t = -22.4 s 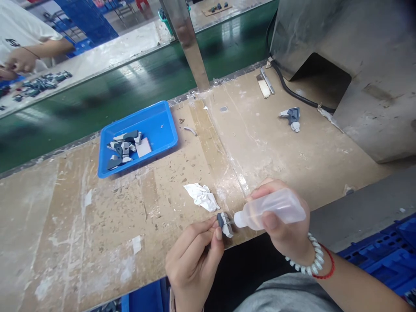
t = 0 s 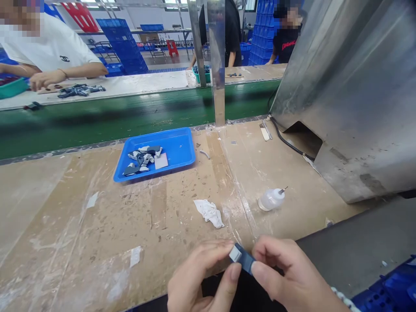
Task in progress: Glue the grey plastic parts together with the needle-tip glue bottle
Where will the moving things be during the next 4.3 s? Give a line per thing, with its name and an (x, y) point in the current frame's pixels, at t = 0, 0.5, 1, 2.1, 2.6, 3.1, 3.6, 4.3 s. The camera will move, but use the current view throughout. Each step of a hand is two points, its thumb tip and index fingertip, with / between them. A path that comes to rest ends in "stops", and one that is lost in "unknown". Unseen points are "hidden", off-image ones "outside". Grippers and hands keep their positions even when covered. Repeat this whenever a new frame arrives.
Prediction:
needle-tip glue bottle: (271, 199) (271, 199) (271, 199) (274, 200) (277, 213) (277, 208) (245, 230) (246, 232)
grey and white plastic part: (243, 258) (243, 272) (240, 266) (213, 237) (219, 236) stops
right hand: (250, 275)/(259, 275) (240, 291)/(234, 262) (235, 281)/(228, 259) (258, 206)/(266, 191) (274, 227)/(276, 204) (290, 210)/(279, 204) (260, 239)/(255, 227) (258, 245)/(256, 228)

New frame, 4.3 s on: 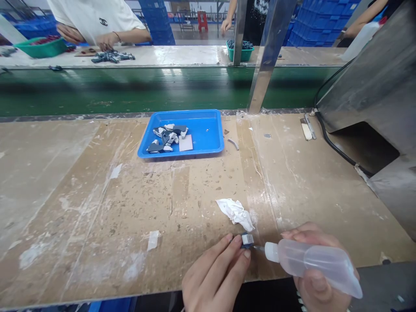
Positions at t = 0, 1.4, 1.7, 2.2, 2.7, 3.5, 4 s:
needle-tip glue bottle: (312, 263) (382, 250) (377, 246) (373, 249) (359, 253) (392, 237) (379, 239)
grey and white plastic part: (246, 241) (257, 250) (255, 249) (255, 246) (254, 245) (255, 249) (252, 268)
left hand: (232, 267)/(248, 255) (254, 266)/(253, 261) (248, 258)/(254, 263) (248, 251)/(257, 263) (246, 251)/(255, 264) (242, 261)/(253, 251) (241, 278)/(248, 259)
right hand: (306, 273)/(297, 246) (337, 242)/(319, 232) (319, 238)/(311, 230) (303, 244)/(305, 237) (294, 249)/(303, 242) (316, 235)/(335, 220) (361, 221)/(332, 202)

